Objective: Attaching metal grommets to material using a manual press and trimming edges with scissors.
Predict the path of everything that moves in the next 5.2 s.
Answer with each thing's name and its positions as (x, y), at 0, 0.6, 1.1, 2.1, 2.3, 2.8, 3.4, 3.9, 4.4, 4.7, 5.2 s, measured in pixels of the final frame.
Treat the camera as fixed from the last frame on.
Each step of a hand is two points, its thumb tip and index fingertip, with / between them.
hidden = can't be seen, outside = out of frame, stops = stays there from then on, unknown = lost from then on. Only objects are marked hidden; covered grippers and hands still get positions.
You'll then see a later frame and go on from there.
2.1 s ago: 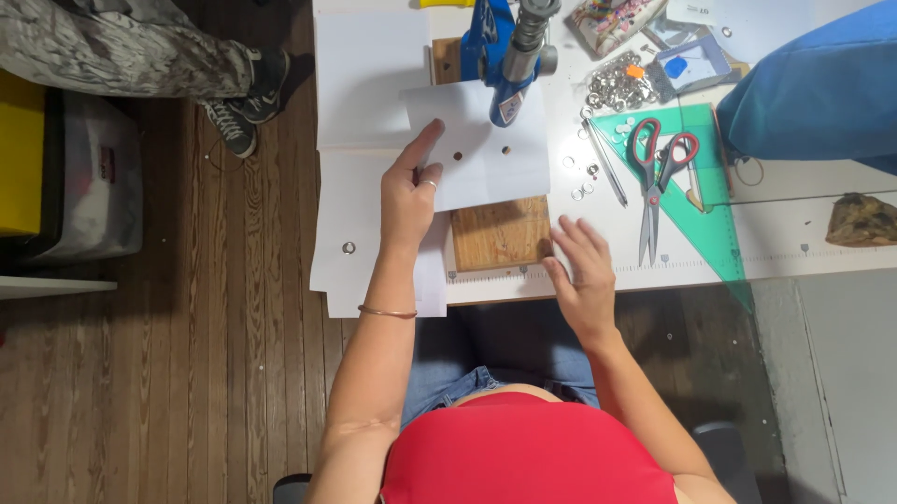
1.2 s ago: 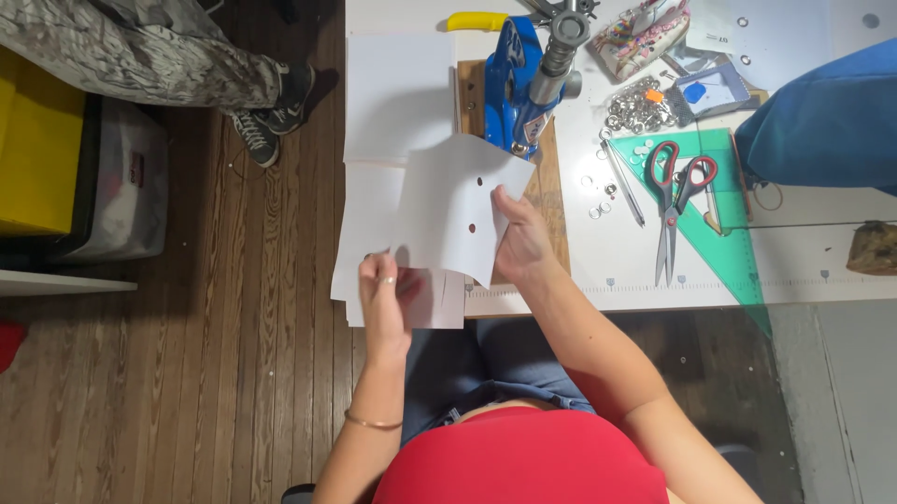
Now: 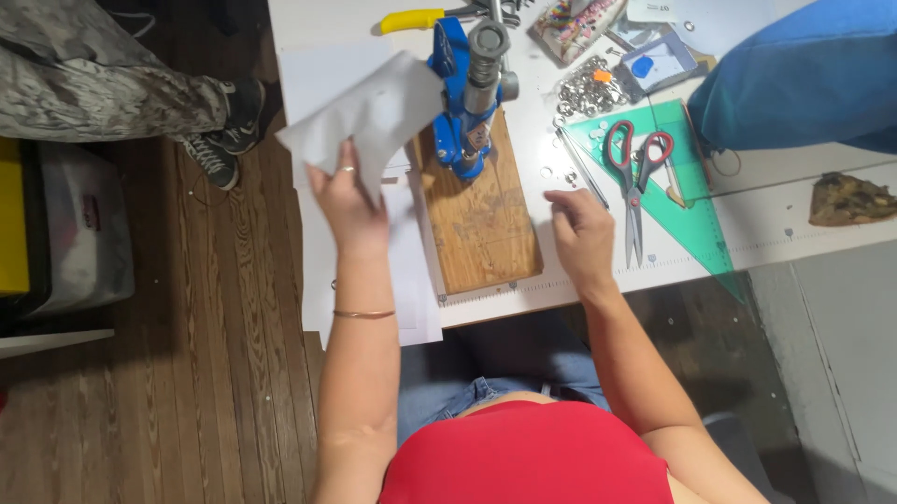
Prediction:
white sheet with two punched holes: (364, 123) (375, 205) (375, 205) (375, 205) (375, 205) (373, 203) (384, 183) (421, 147) (428, 150) (437, 157) (438, 159)
left hand: (356, 137)/(328, 124) (370, 220)/(368, 220) outside (366, 232)/(343, 213) (348, 204)/(292, 158) (328, 176)/(320, 158) (392, 226)/(382, 205) (435, 183)/(419, 171) (442, 186)/(426, 174) (440, 189)/(418, 173) (437, 190)/(413, 170)
right hand: (559, 203)/(547, 191) (571, 181)/(575, 172) (570, 181)/(575, 181) (452, 164)/(463, 136) (490, 183)/(504, 148) (523, 186)/(515, 174) (467, 198)/(466, 177) (490, 156)/(499, 129) (475, 161)/(476, 136) (542, 191)/(550, 161) (602, 198)/(581, 177)

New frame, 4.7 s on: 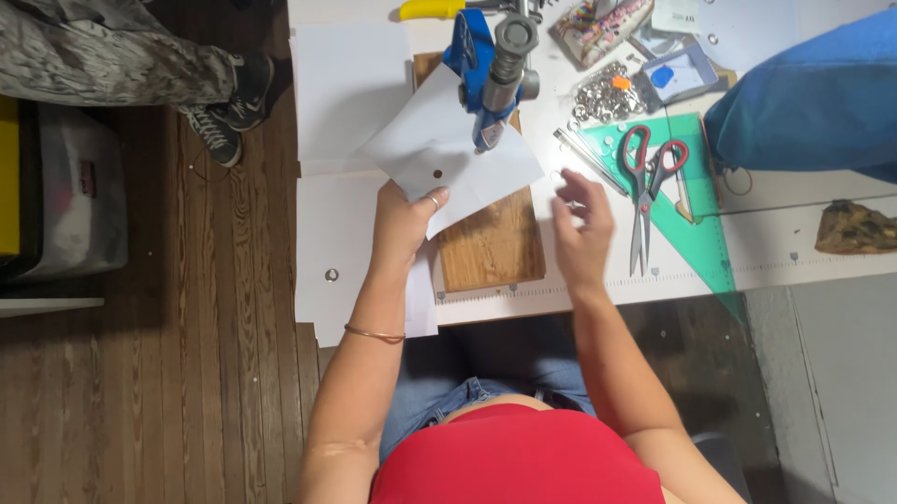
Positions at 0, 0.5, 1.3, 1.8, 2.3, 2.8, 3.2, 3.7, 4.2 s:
white sheet with two punched holes: (451, 154) (452, 156) (448, 155) (439, 153) (435, 153) (434, 152) (434, 152) (433, 124) (444, 126)
scissors with red and grey handles: (643, 197) (653, 200) (639, 222) stops
left hand: (451, 187)/(429, 168) (448, 187)/(424, 164) (448, 184)/(422, 177) (442, 188)/(417, 190) (440, 186)/(417, 189) (439, 187)/(417, 193) (385, 180)/(381, 169) (473, 156)/(473, 145) (473, 155)/(479, 141)
right hand: (554, 197)/(565, 167) (613, 208)/(594, 186) (576, 302)/(572, 300) (491, 147)/(495, 145) (470, 160)/(487, 137) (473, 155)/(479, 142) (470, 160)/(472, 137) (470, 166)/(473, 141) (501, 151)/(496, 136)

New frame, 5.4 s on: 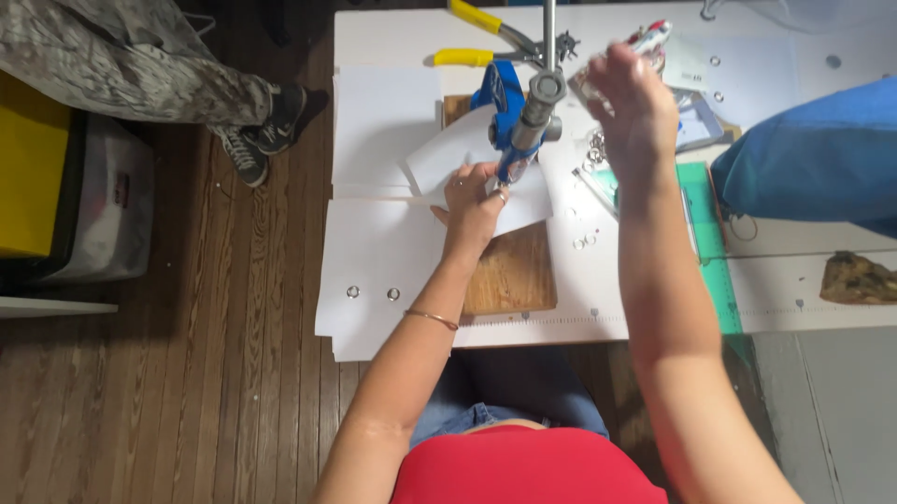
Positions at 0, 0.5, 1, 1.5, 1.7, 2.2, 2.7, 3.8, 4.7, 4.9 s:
metal press lever with blue grip: (549, 28) outside (574, 8) (631, 84) (629, 105) (627, 137) (629, 150) (597, 154) (547, 34) (547, 34)
left hand: (502, 191)/(505, 177) (499, 196)/(505, 172) (506, 188)/(505, 174) (502, 190)/(507, 174) (501, 190)/(509, 172) (502, 190)/(513, 173) (501, 192)/(510, 178) (491, 192)/(503, 186) (498, 192)/(501, 172) (486, 182)/(490, 157)
right hand: (628, 60)/(611, 46) outside unknown

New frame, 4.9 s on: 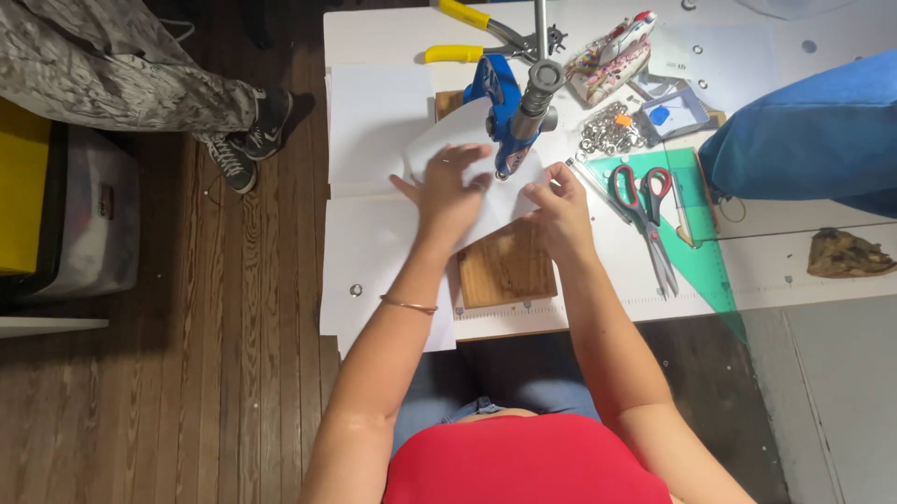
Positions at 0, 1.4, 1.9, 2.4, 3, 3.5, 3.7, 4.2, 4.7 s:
white sheet with two punched holes: (476, 171) (507, 260) (524, 249) (535, 250) (530, 261) (518, 263) (508, 246) (488, 257) (475, 280)
left hand: (486, 175)/(489, 151) (496, 233)/(502, 210) (480, 236)/(486, 232) (481, 248)/(505, 265) (477, 242)/(493, 272) (484, 250)/(479, 259) (479, 246)/(482, 245) (458, 221)/(456, 236) (451, 258)/(438, 249)
right hand: (523, 187)/(537, 185) (542, 253)/(542, 239) (642, 239)/(579, 251) (581, 256)/(587, 246) (581, 253)/(591, 232) (580, 259)/(573, 242) (557, 243)/(552, 256) (541, 215)/(541, 236) (519, 250)/(522, 267)

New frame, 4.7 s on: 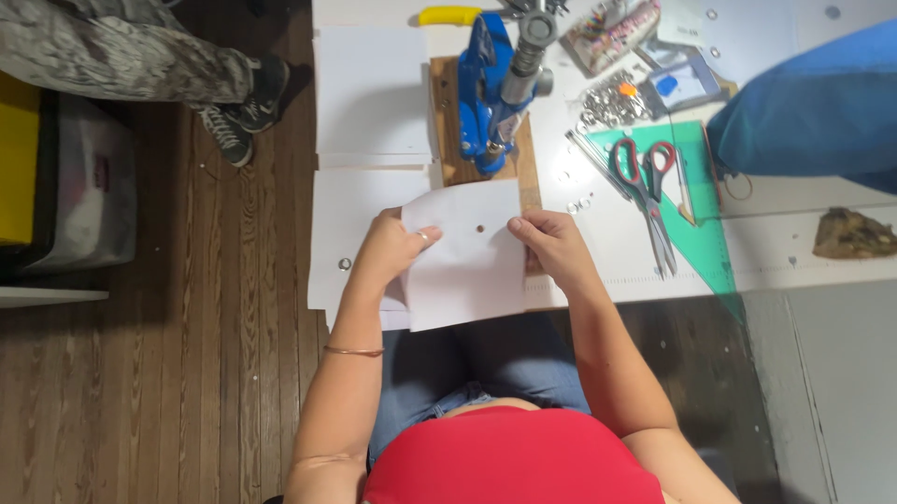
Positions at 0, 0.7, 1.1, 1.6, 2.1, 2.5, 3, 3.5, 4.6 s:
right hand: (509, 223)/(513, 241) (614, 225)/(604, 201) (601, 184)/(592, 173) (593, 128)/(590, 124) (591, 126)/(596, 125) (605, 131)/(602, 116) (594, 120)/(599, 95) (574, 119)/(575, 106) (503, 140)/(499, 137)

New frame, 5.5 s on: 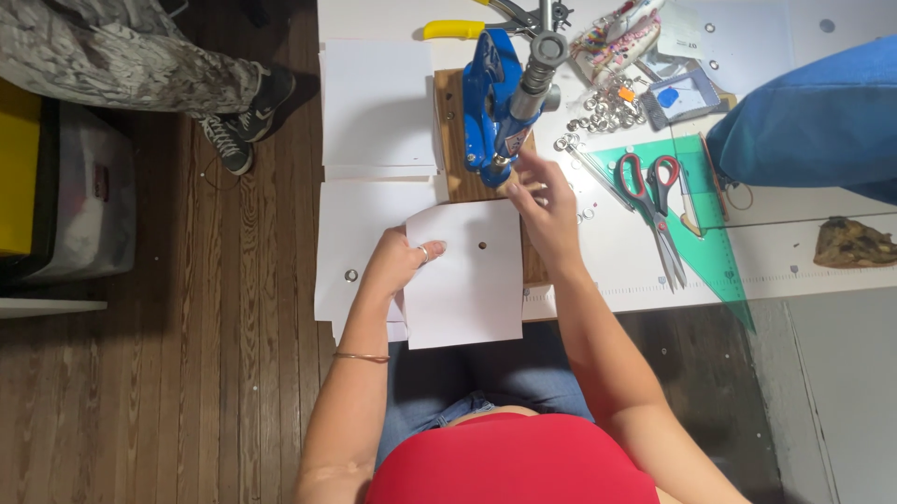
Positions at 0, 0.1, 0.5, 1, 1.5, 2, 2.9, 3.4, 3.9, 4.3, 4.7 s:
white sheet with two punched holes: (464, 274) (463, 274) (465, 270) (475, 207) (481, 190) (479, 196) (490, 212) (487, 218) (496, 221) (508, 216) (508, 216)
metal press lever with blue grip: (547, 14) (547, 14) (547, 14) (547, 14) (547, 14) (547, 14) (547, 14) (547, 14) (547, 14) (547, 14) outside
left hand: (447, 247)/(432, 241) (446, 245)/(431, 240) (446, 240)/(433, 235) (465, 180)/(445, 168) (462, 163)/(451, 156) (463, 167)/(444, 158) (465, 161)/(445, 116) (487, 159)/(493, 153) (499, 161)/(502, 150) stops
right hand: (503, 182)/(519, 149) (556, 197)/(551, 180) (574, 245)/(553, 237) (564, 317)/(565, 317) (568, 217)/(573, 214) (505, 159)/(511, 158) (509, 166)/(509, 156) (510, 158)/(506, 148) (522, 167)/(530, 133) (574, 77)/(570, 51) outside

